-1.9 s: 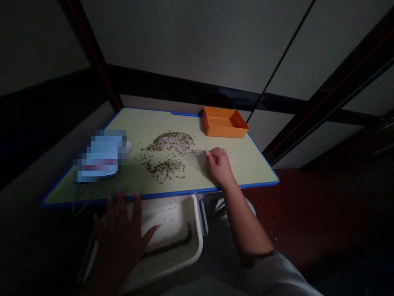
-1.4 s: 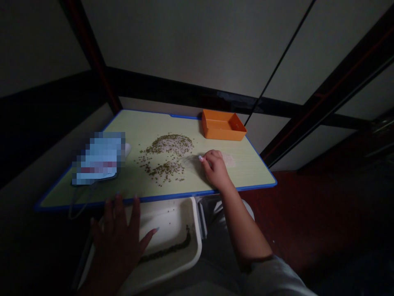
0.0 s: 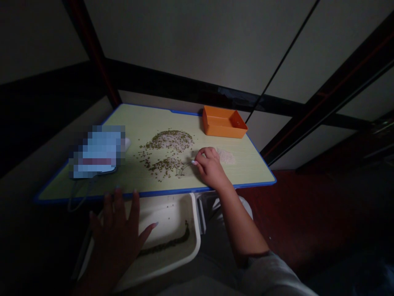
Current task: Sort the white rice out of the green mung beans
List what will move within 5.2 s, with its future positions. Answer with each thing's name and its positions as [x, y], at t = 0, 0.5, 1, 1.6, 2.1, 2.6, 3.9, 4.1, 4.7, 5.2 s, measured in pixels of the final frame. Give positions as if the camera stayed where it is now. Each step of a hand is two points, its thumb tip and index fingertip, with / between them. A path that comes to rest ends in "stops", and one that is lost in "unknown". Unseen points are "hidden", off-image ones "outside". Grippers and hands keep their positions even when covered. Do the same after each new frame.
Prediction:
clear plastic scraper: [187, 166] [189, 166] [190, 166] [192, 173] [195, 173] [192, 174] [192, 171] [190, 172] stops
right hand: [194, 162]/[193, 165] [197, 163]/[197, 166] [197, 164]/[197, 171] [198, 171]/[200, 176] [204, 170]/[205, 175] [201, 171]/[201, 176] [201, 167]/[202, 173] [200, 168]/[201, 173] [197, 165]/[198, 170] [195, 166]/[196, 171]

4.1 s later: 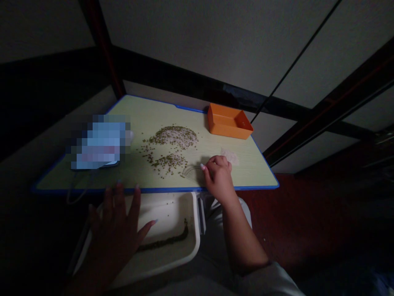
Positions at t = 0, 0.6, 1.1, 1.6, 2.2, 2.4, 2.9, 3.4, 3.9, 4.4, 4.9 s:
clear plastic scraper: [193, 170] [192, 168] [191, 169] [192, 167] [194, 165] [193, 165] [190, 165] [183, 162] [183, 165] [181, 170] [178, 173]
right hand: [204, 167]/[204, 172] [201, 164]/[201, 169] [198, 164]/[199, 170] [200, 164]/[201, 170] [201, 162]/[202, 169] [200, 162]/[201, 169] [197, 163]/[199, 168] [190, 158]/[192, 162] [191, 161]/[192, 165] [189, 163]/[192, 168] [186, 166]/[190, 173]

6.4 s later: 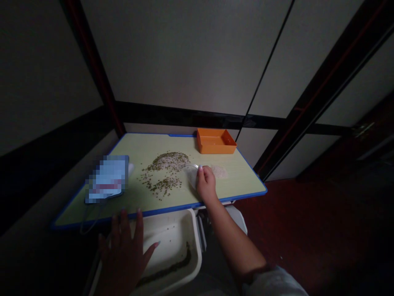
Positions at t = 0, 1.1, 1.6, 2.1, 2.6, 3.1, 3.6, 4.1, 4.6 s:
clear plastic scraper: [191, 172] [184, 176] [184, 180] [182, 187] [202, 180] [198, 178] [208, 172] stops
right hand: [201, 168]/[199, 178] [191, 172]/[190, 180] [190, 178]/[190, 185] [187, 184]/[188, 189] [210, 178]/[209, 182] [205, 176]/[205, 180] [217, 171]/[215, 174] stops

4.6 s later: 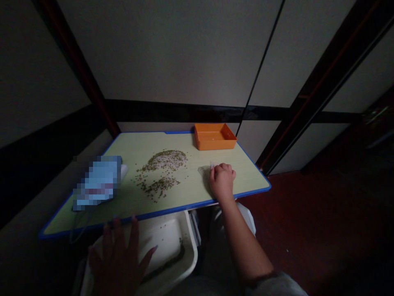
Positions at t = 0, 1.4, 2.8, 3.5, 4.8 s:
clear plastic scraper: [206, 171] [200, 173] [179, 171] [180, 172] [171, 245]
left hand: [149, 242]/[134, 219] [131, 249]/[115, 224] [138, 248]/[124, 223] [137, 250]/[124, 225] [142, 246]/[129, 221]
right hand: [213, 168]/[212, 173] [207, 168]/[208, 174] [185, 167]/[188, 170] [185, 168]/[189, 174] [179, 235]/[182, 246]

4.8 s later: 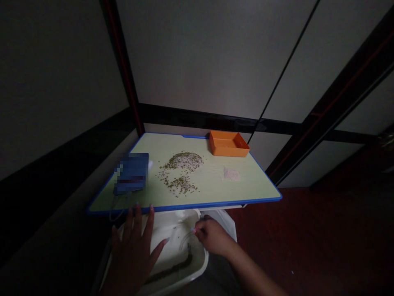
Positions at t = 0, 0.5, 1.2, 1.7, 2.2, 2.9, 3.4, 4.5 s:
clear plastic scraper: [187, 238] [190, 244] [188, 243] [196, 245] [217, 230] [218, 224] stops
white plastic basin: [159, 251] [160, 247] [163, 246] [167, 259] [191, 252] [188, 234] [188, 240] [198, 239]
left hand: [162, 234]/[153, 210] [138, 186]/[130, 166] [149, 250]/[156, 219] [152, 255]/[149, 225] [164, 236]/[157, 214] [174, 232]/[173, 211] [177, 232]/[173, 208] [179, 223]/[172, 202]
right hand: [194, 230]/[196, 240] [199, 237]/[195, 243] [196, 235]/[194, 243] [203, 239]/[203, 246] [223, 226]/[224, 233] [224, 219]/[225, 224] [226, 217]/[228, 219] [227, 217]/[225, 221]

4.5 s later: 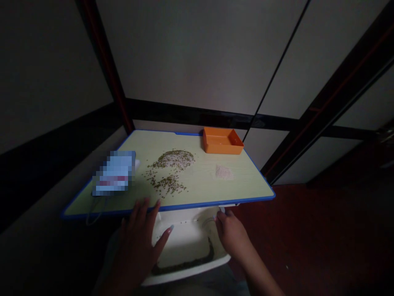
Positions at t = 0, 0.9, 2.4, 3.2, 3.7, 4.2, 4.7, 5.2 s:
clear plastic scraper: [211, 224] [215, 215] [186, 171] [189, 174] [194, 174] [191, 182] [189, 191] [191, 186]
white plastic basin: [183, 242] [189, 237] [189, 233] [187, 241] stops
left hand: [165, 225]/[159, 203] [208, 283]/[221, 257] [181, 237]/[179, 217] [172, 235]/[154, 209] [175, 236]/[157, 209] stops
right hand: [217, 218]/[216, 222] [224, 214]/[220, 216] [194, 168]/[192, 175] [196, 171]/[196, 177] [204, 171]/[202, 176] [199, 177]/[197, 182] [194, 183]/[194, 189] [197, 181]/[197, 188]

